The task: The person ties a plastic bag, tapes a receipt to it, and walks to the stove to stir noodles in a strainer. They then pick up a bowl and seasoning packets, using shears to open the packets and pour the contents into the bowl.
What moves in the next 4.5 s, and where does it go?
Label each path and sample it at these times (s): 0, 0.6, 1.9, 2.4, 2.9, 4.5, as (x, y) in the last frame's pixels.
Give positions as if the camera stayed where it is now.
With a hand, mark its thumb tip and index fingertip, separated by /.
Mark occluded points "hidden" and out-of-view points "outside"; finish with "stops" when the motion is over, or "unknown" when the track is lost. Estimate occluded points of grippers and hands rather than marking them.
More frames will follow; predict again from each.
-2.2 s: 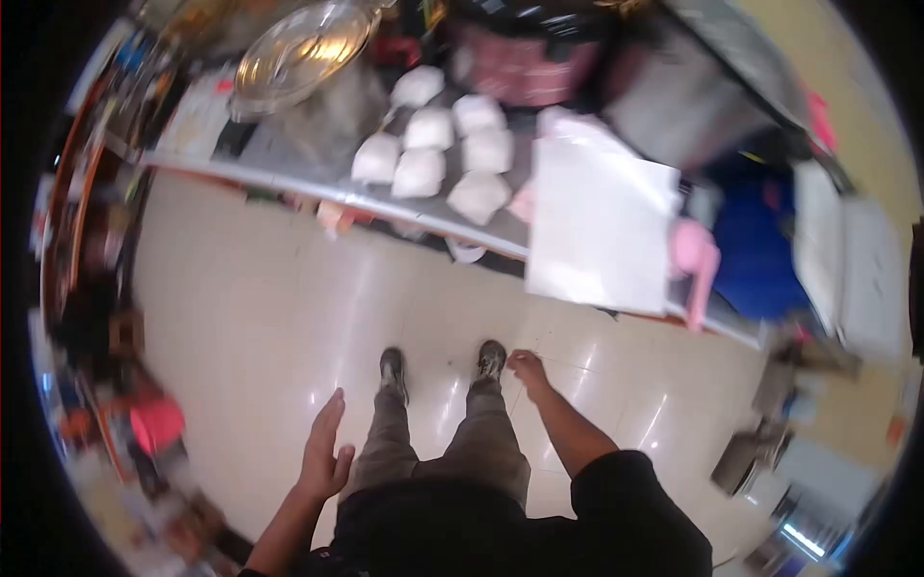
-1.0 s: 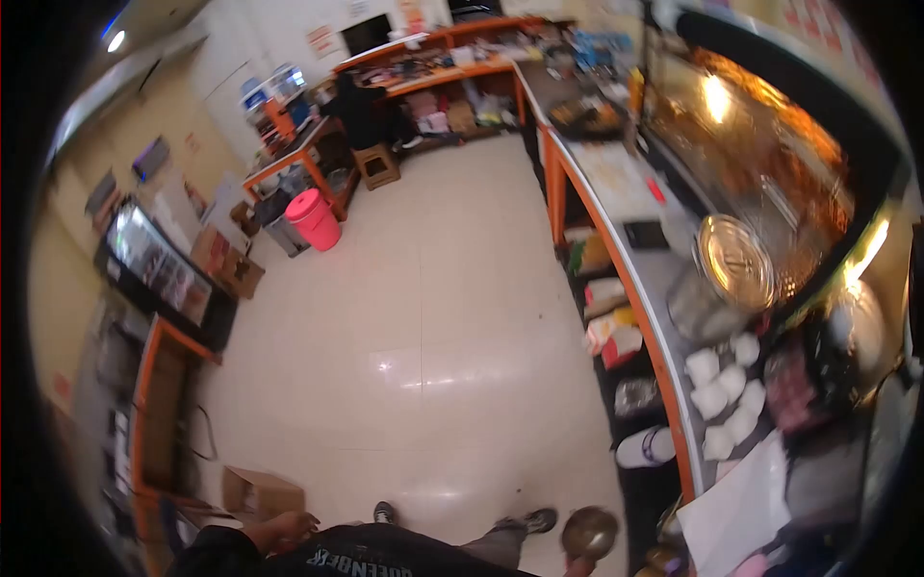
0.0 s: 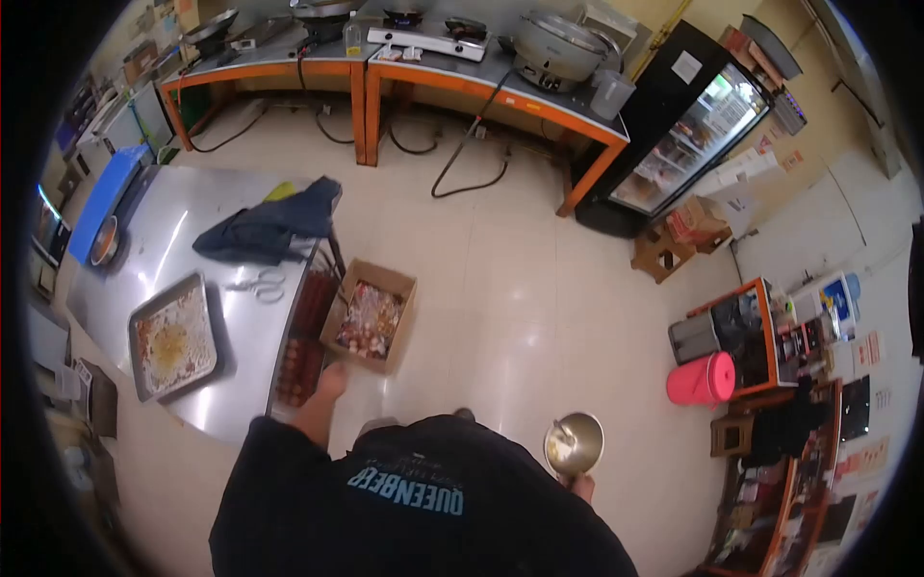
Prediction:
steel mixing bowl: (575, 444) (508, 205) (448, 57) stops
yellow and black foil seasoning packet: hidden hidden hidden hidden (422, 43) (408, 18)
left hand: (351, 375)/(348, 373) (383, 273)/(379, 274) (391, 55)/(394, 53) (389, 31)/(387, 31) (389, 28)/(389, 31) (408, 19)/(405, 13)
right hand: (573, 468)/(567, 471) (527, 201)/(523, 204) (441, 39)/(442, 38) (416, 52)/(414, 51) (425, 41)/(426, 43) (409, 15)/(410, 16)

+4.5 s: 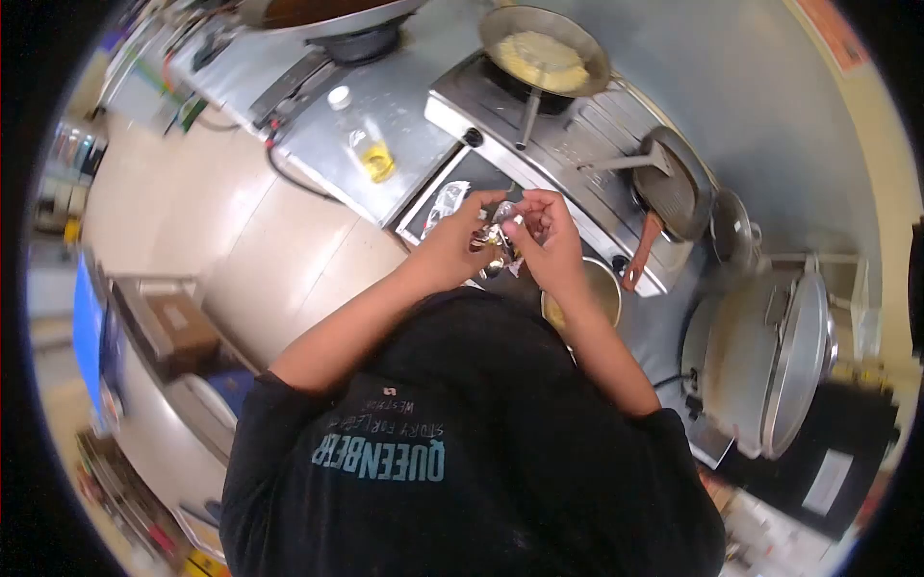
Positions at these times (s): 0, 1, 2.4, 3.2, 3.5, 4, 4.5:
metal kitchen shears: (270, 561) (270, 561) (204, 415) (613, 237) (582, 172) (606, 165) (639, 177)
yellow and black foil seasoning packet: (491, 241) (288, 404) (255, 459) (543, 275) (511, 203) (491, 168) (480, 187)
yellow and black foil seasoning packet: (504, 238) (288, 404) (258, 460) (544, 277) (513, 209) (494, 174) (545, 202)
left hand: (498, 252)/(503, 198) (228, 507)/(208, 503) (249, 439)/(234, 429) (500, 239)/(523, 246) (507, 222)/(513, 207) (486, 174)/(504, 181) (471, 193)/(493, 185)
right hand: (512, 221)/(517, 212) (259, 399)/(278, 393) (229, 446)/(241, 443) (585, 264)/(561, 264) (550, 198)/(539, 204) (556, 172)/(552, 196) (595, 179)/(580, 196)

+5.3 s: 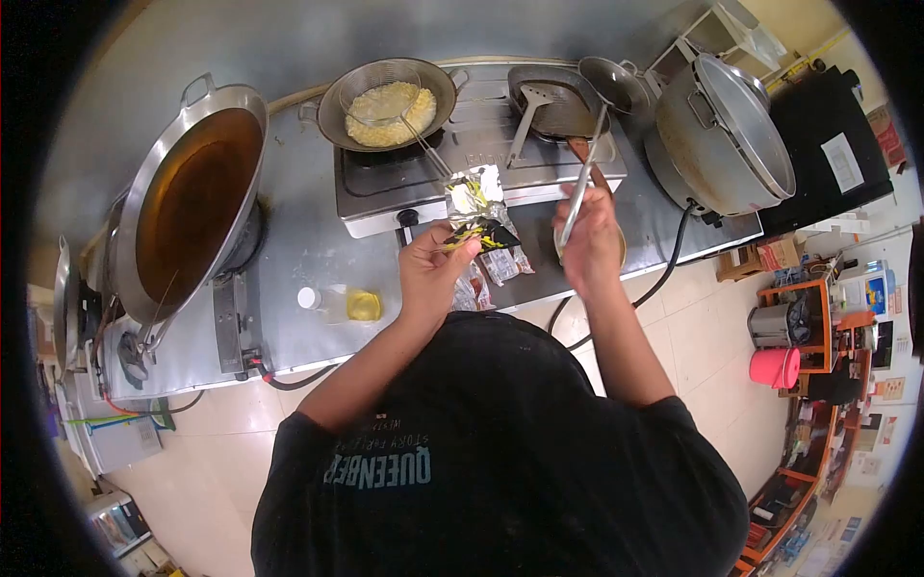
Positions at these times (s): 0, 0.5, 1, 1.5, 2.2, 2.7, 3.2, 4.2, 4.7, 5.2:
metal kitchen shears: (582, 182) (539, 183) (552, 221) (572, 243) (532, 268) (514, 275) (521, 260) (697, 234) (718, 212) (718, 220)
yellow and black foil seasoning packet: (482, 234) (490, 241) (469, 236) (484, 236) (464, 221) (473, 227) (499, 238) (605, 240) (603, 242) (592, 241)
yellow and black foil seasoning packet: (474, 193) (487, 235) (466, 232) (483, 230) (462, 217) (470, 223) (498, 234) (606, 239) (604, 241) (594, 240)
left hand: (478, 248)/(470, 246) (494, 253)/(492, 237) (470, 243)/(449, 219) (492, 248)/(470, 217) (473, 241)/(469, 224) (481, 247)/(479, 232) (508, 258)/(511, 247) (597, 249)/(591, 239) (590, 247)/(588, 246) (586, 257)/(583, 255)
right hand: (593, 202)/(580, 200) (522, 246)/(532, 245) (544, 252)/(556, 204) (511, 244)/(528, 226) (526, 298)/(530, 250) (514, 303)/(521, 272) (519, 294)/(534, 266) (655, 253)/(667, 255) (653, 239)/(648, 230) (609, 235)/(603, 234)

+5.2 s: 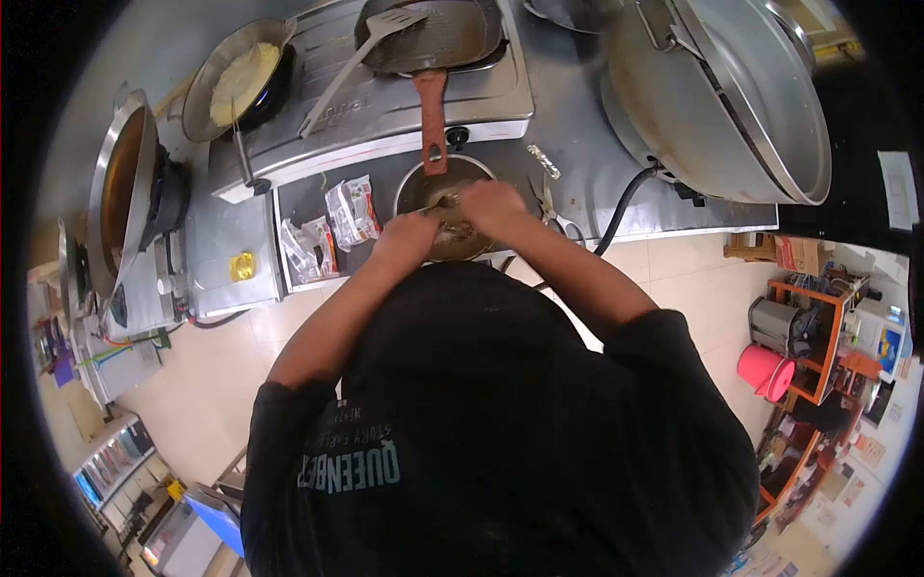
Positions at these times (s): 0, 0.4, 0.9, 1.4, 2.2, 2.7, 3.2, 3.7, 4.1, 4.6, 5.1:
yellow and black foil seasoning packet: (448, 209) (460, 208) (456, 209) (460, 202) (453, 201) (452, 212) (448, 228) (446, 236) (447, 214) (477, 201) (455, 200)
yellow and black foil seasoning packet: (450, 208) (464, 207) (461, 207) (465, 199) (461, 197) (487, 176) (469, 192) (464, 202) (540, 163) stops
left hand: (429, 231)/(432, 227) (439, 215)/(442, 213) (438, 221)/(442, 214) (439, 213)/(445, 210) (448, 215)/(439, 210) (450, 212)/(449, 204) (449, 213)/(448, 200) (450, 217)/(444, 218) (444, 205)/(447, 202) (455, 199)/(477, 186) (417, 190)/(441, 179)
right hand: (474, 202)/(473, 198) (487, 222)/(483, 193) (472, 215)/(470, 207) (473, 207)/(476, 197) (482, 198)/(476, 191) (492, 184)/(499, 184) (475, 189)/(479, 184) (471, 190)/(472, 187) (561, 175)/(576, 161) (492, 208)/(497, 196) (549, 245)/(567, 215)

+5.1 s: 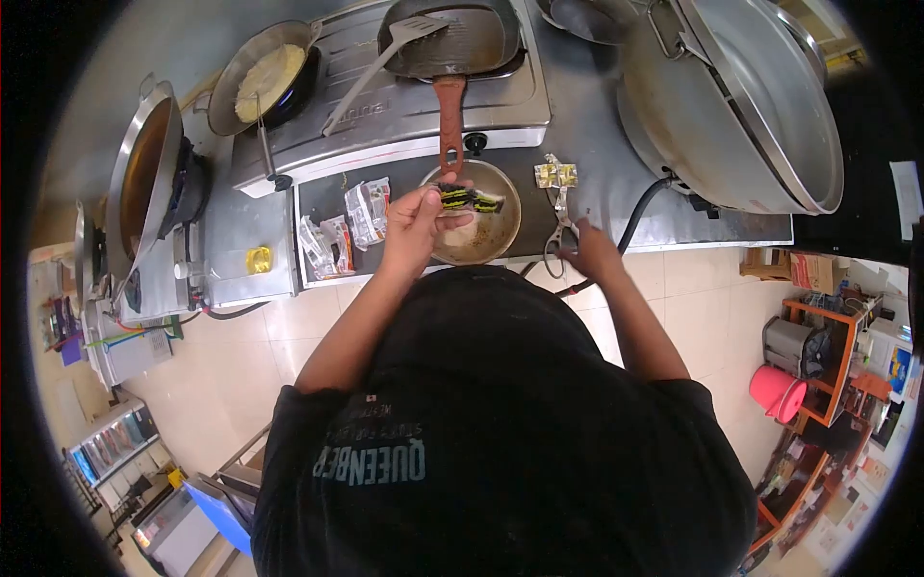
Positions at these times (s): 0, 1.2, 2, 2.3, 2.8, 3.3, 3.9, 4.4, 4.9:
metal kitchen shears: (560, 228) (525, 237) (617, 240) (580, 246) (580, 230) (591, 233) (589, 221) stops
yellow and black foil seasoning packet: (469, 201) (501, 212) (528, 217) (443, 233) (446, 225) (448, 227) (444, 221) (451, 226) (455, 221)
yellow and black foil seasoning packet: (556, 175) (556, 175) (556, 175) (556, 175) (556, 175) (556, 175) (556, 175) (542, 168) (500, 213)
left hand: (432, 189)/(456, 180) (487, 211)/(471, 170) (532, 228)/(526, 201) (453, 222)/(455, 217) (459, 207)/(458, 201) (457, 203)/(453, 200) (448, 216)/(445, 210) (451, 234)/(451, 226) (454, 235)/(442, 225)
right hand: (562, 252)/(581, 224) (527, 271)/(539, 204) (597, 250)/(617, 237) (564, 258)/(588, 246) (566, 246)/(590, 228) (577, 238)/(601, 230) (585, 237)/(603, 221) (553, 171)/(567, 154) (500, 211)/(503, 198)

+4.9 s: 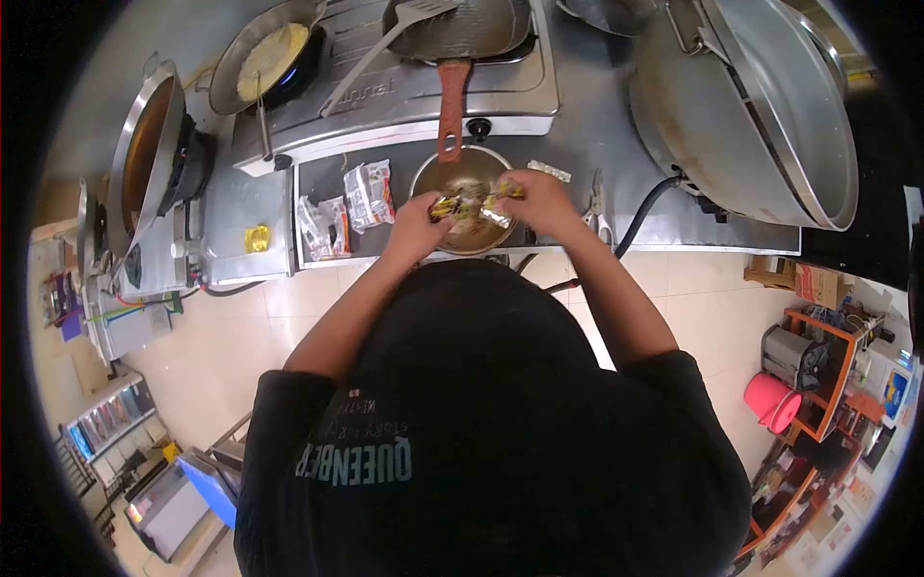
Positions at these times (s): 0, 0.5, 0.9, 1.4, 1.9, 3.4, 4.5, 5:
yellow and black foil seasoning packet: (455, 208) (475, 204) (545, 169) stops
yellow and black foil seasoning packet: (500, 202) (529, 178) (579, 148) stops
white and red noodle wrapper: (323, 226) (323, 226) (323, 226) (323, 227) (313, 233) (186, 266) stops
left hand: (451, 223)/(439, 212) (471, 203)/(457, 205) (483, 210)/(479, 191) (327, 229)/(322, 219) (330, 229)/(327, 223) (246, 194)/(248, 193) (251, 216)/(262, 208) (227, 206)/(246, 215)
right hand: (499, 200)/(504, 187) (523, 171)/(529, 161) (607, 180)/(625, 167) (422, 225)/(420, 214) (375, 189)/(374, 181) (247, 205)/(249, 184) (257, 185)/(267, 178) (244, 206)/(259, 206)

